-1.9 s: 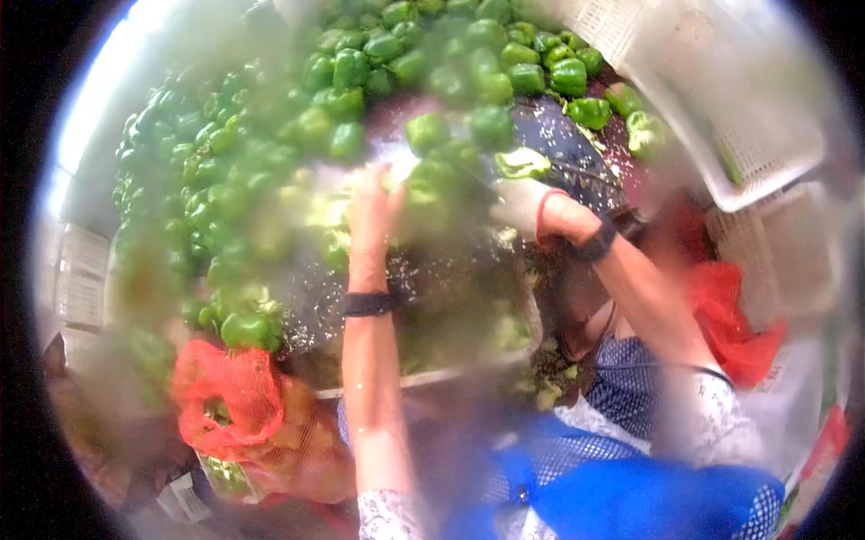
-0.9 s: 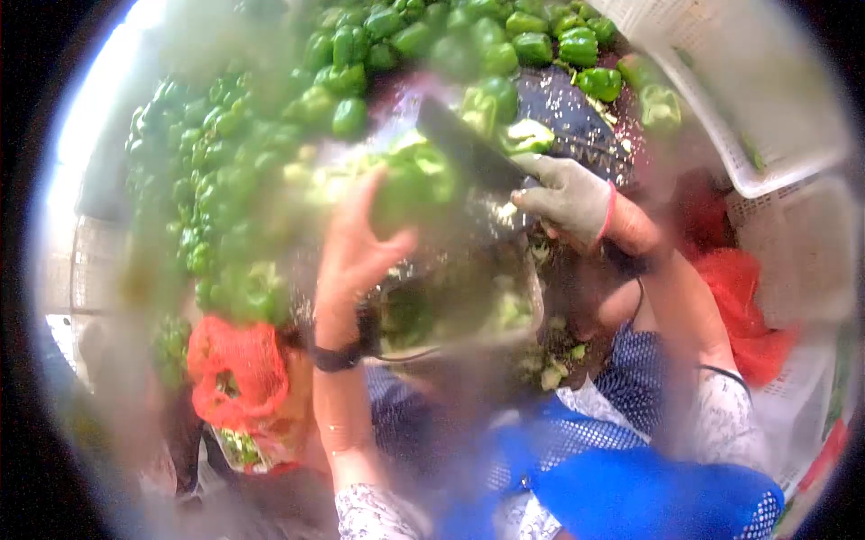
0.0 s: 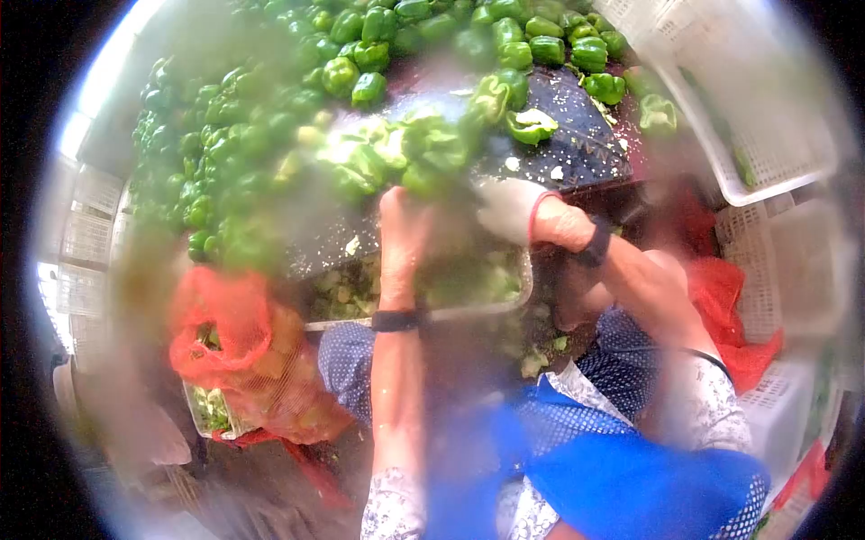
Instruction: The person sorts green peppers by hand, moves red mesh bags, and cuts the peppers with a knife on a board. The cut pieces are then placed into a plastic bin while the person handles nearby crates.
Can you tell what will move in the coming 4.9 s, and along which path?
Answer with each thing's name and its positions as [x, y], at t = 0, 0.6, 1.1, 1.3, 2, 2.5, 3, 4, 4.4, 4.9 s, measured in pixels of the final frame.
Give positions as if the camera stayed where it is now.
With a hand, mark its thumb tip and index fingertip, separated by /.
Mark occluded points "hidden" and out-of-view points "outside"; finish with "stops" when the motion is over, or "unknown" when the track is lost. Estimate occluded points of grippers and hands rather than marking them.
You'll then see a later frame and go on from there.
cleaver with wooden handle: hidden hidden [589, 97] [604, 81] [589, 82] [587, 83] [599, 118] [536, 86] [498, 86] [476, 118]
green bell pepper: [432, 173] [441, 156] hidden hidden hidden hidden hidden hidden hidden hidden
green bell pepper: hidden hidden hidden hidden hidden hidden hidden [369, 87] [356, 65] [410, 155]
left hand: [438, 204]/[409, 187] [437, 194]/[411, 174] [461, 103]/[448, 77] [561, 125]/[564, 107] [483, 47]/[458, 30] [489, 19]/[469, 9] [560, 124]/[533, 101] [355, 82]/[343, 75] [359, 67]/[353, 63] [425, 213]/[408, 168]
right hand: [482, 215]/[481, 207] [474, 208]/[472, 203] [581, 135]/[576, 117] [602, 138]/[599, 123] [604, 124]/[601, 120] [596, 119]/[593, 116] [594, 159]/[588, 134] [558, 118]/[553, 106] [527, 117]/[516, 102] [508, 151]/[498, 134]

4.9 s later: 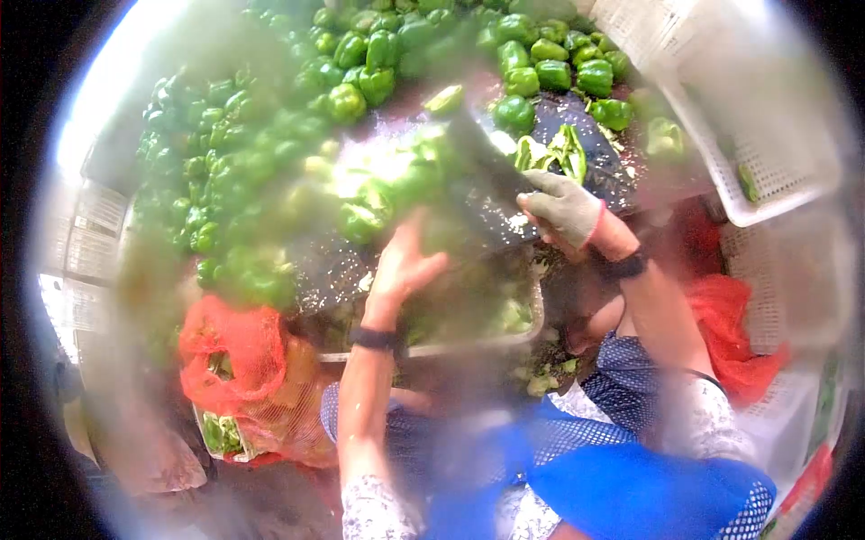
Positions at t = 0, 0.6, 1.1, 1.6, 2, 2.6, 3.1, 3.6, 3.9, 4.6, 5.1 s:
cleaver with wooden handle: [489, 162] [486, 179] [476, 206] [579, 149] [650, 114] [635, 118] [528, 204] [535, 176] [560, 171] [568, 203] [568, 200]
green bell pepper: [422, 193] [455, 202] [444, 200] [447, 179] stops
green bell pepper: hidden hidden hidden hidden [561, 48] [534, 79] [527, 134] [515, 202] [515, 206] [526, 203] [547, 210]
left hand: [439, 253]/[420, 207] [444, 224]/[420, 204] [440, 218]/[419, 199] [468, 127]/[451, 118] [579, 80]/[561, 59] [523, 91]/[519, 56] [502, 246]/[483, 199] [523, 234]/[502, 209] [511, 233]/[503, 217] [514, 226]/[506, 197] [535, 221]/[530, 194]
right hand: [522, 198]/[511, 177] [523, 236]/[509, 198] [490, 240]/[496, 240] [584, 177]/[578, 163] [657, 140]/[648, 138] [642, 158]/[631, 137] [554, 237]/[538, 203] [557, 228]/[545, 194] [587, 238]/[573, 191] [581, 266]/[577, 228] [571, 259]/[574, 247]

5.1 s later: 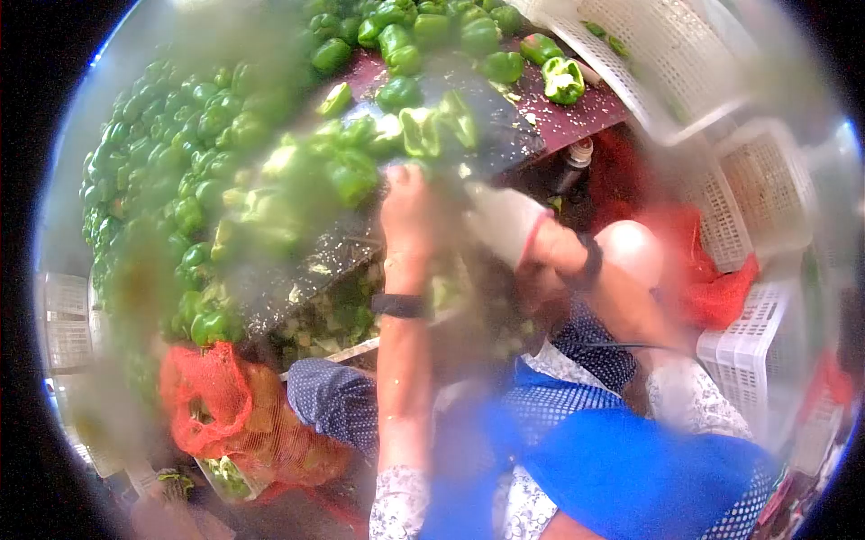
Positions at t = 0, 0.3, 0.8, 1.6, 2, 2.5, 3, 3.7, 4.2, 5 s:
cleaver with wooden handle: [436, 163] [434, 161] [430, 157] [465, 86] [526, 61] [568, 42] [577, 50] [525, 86] [467, 103] [515, 44]
green bell pepper: [435, 178] [399, 192] [406, 179] hidden hidden hidden hidden hidden hidden hidden
green bell pepper: hidden hidden hidden hidden [436, 23] [436, 23] [474, 23] [468, 108] [425, 108] hidden
left hand: [426, 193]/[414, 168] [378, 217]/[377, 193] [400, 210]/[384, 200] [437, 171]/[429, 137] [450, 135]/[450, 101] [456, 62]/[448, 46] [480, 17]/[470, 13] [465, 128]/[450, 91] [409, 138]/[400, 106] [451, 27]/[431, 12]
right hand: [470, 220]/[473, 208] [466, 228]/[463, 219] [467, 208]/[447, 172] [484, 143]/[476, 133] [532, 107]/[526, 104] [586, 83]/[571, 77] [591, 93]/[578, 84] [531, 139]/[522, 114] [490, 147]/[487, 129] [527, 80]/[525, 77]

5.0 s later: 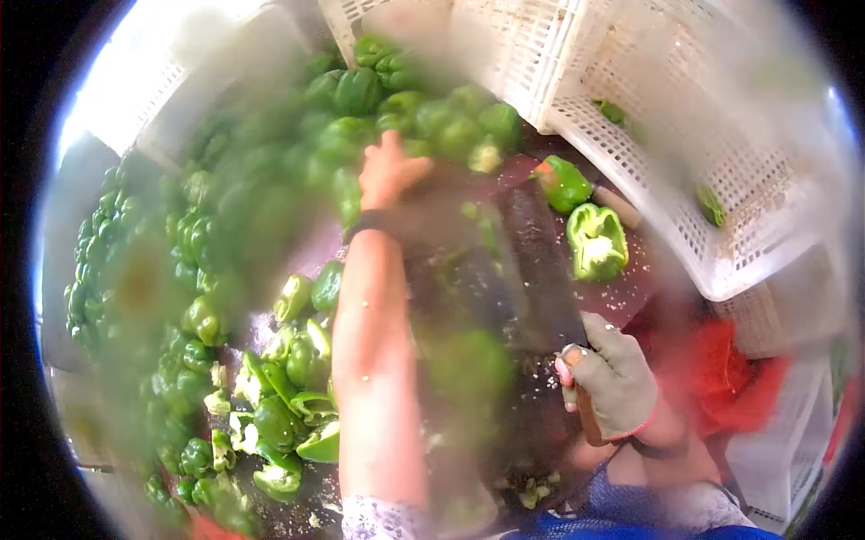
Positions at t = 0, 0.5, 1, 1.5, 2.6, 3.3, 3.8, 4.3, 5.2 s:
cleaver with wooden handle: [543, 273] [462, 432] [338, 519] outside outside [505, 280] [482, 292] stops
green bell pepper: [403, 146] [249, 492] outside [319, 509] [330, 490] [333, 495] hidden hidden hidden
bunch of cut green pepper pieces: hidden hidden hidden hidden hidden hidden [327, 511] [279, 499] [293, 524]
left hand: [425, 163]/[393, 137] [223, 515]/[234, 480] outside [315, 526]/[292, 505] [323, 503]/[323, 501] [338, 512]/[301, 487] [309, 525]/[304, 499] [262, 522]/[268, 496] [303, 531]/[284, 501]
right hand: [566, 352]/[557, 314] [512, 484]/[503, 476] outside/[384, 531] outside outside [504, 348]/[524, 304] [363, 504]/[351, 478] [332, 504]/[306, 478] outside/[293, 519]

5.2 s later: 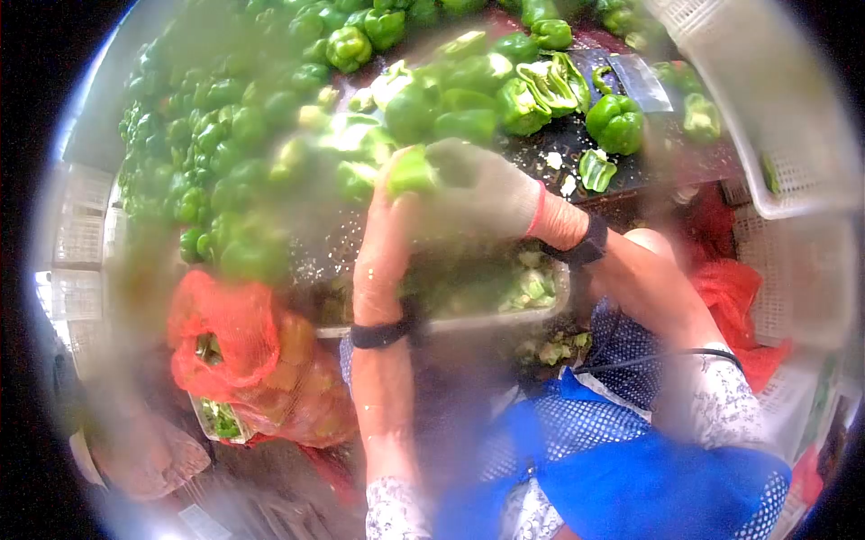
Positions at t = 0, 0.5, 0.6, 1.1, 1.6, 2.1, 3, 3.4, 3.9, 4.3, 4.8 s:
bunch of cut green pepper pieces: [412, 171] [411, 181] [408, 180] [370, 219] [419, 178] [419, 204] [417, 193] [437, 220] [423, 202] [395, 183] [339, 229]
left hand: [411, 193]/[409, 153] [417, 194]/[403, 166] [403, 188]/[391, 169] [380, 197]/[386, 179] [408, 193]/[408, 160] [378, 190]/[396, 169] [397, 224]/[379, 169] [414, 212]/[397, 163] [399, 198]/[385, 161] [381, 191]/[383, 171] [336, 229]/[364, 203]
right hand: [426, 201]/[417, 164] [430, 196]/[429, 173] [437, 199]/[441, 173] [445, 185]/[430, 163] [441, 161]/[441, 128] [441, 188]/[418, 161] [454, 157]/[459, 162] [444, 188]/[443, 174] [441, 212]/[431, 178] [478, 147]/[474, 102] [641, 119]/[644, 117]

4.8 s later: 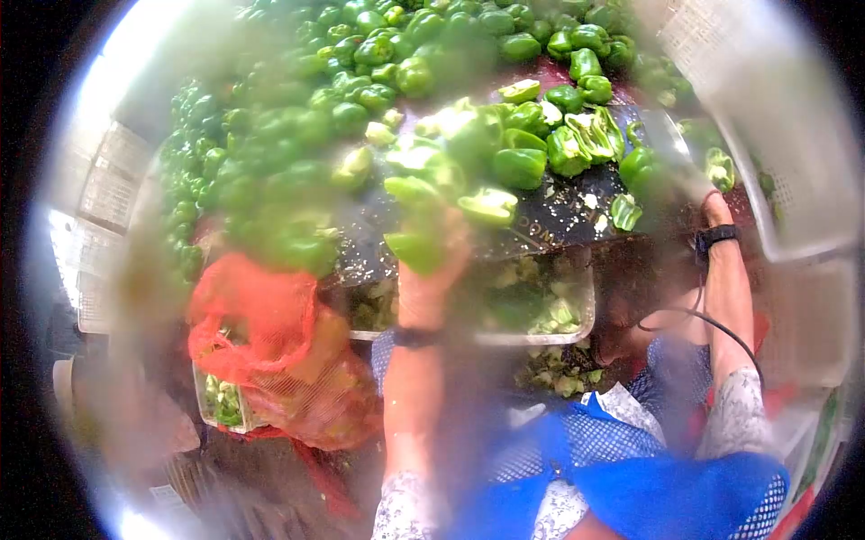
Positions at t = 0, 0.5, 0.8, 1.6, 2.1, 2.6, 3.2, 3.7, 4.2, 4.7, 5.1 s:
cleaver with wooden handle: [665, 140] [663, 139] [667, 131] [457, 244] [639, 134] [667, 134] [667, 134] [667, 134] [667, 134] hidden hidden
bunch of cut green pepper pieces: [416, 223] [446, 211] [432, 212] [452, 207] [452, 227] [475, 213] [523, 233] hidden hidden hidden hidden
left hand: [415, 222]/[442, 205] [449, 223]/[445, 203] [430, 218]/[427, 200] [443, 233]/[440, 220] [434, 230]/[430, 207] [435, 211]/[438, 192] [509, 249]/[497, 206] [464, 212]/[476, 196] [435, 242]/[447, 223] [347, 236]/[363, 214] [278, 282]/[291, 264]
right hand: [665, 169]/[668, 168] [674, 165]/[673, 153] [665, 161]/[668, 129] [545, 262]/[518, 226] [620, 148]/[624, 116] [607, 171]/[601, 146] [546, 204]/[536, 198] [801, 341]/[811, 322] [829, 284]/[829, 265] [459, 201]/[453, 185] [406, 188]/[394, 166]

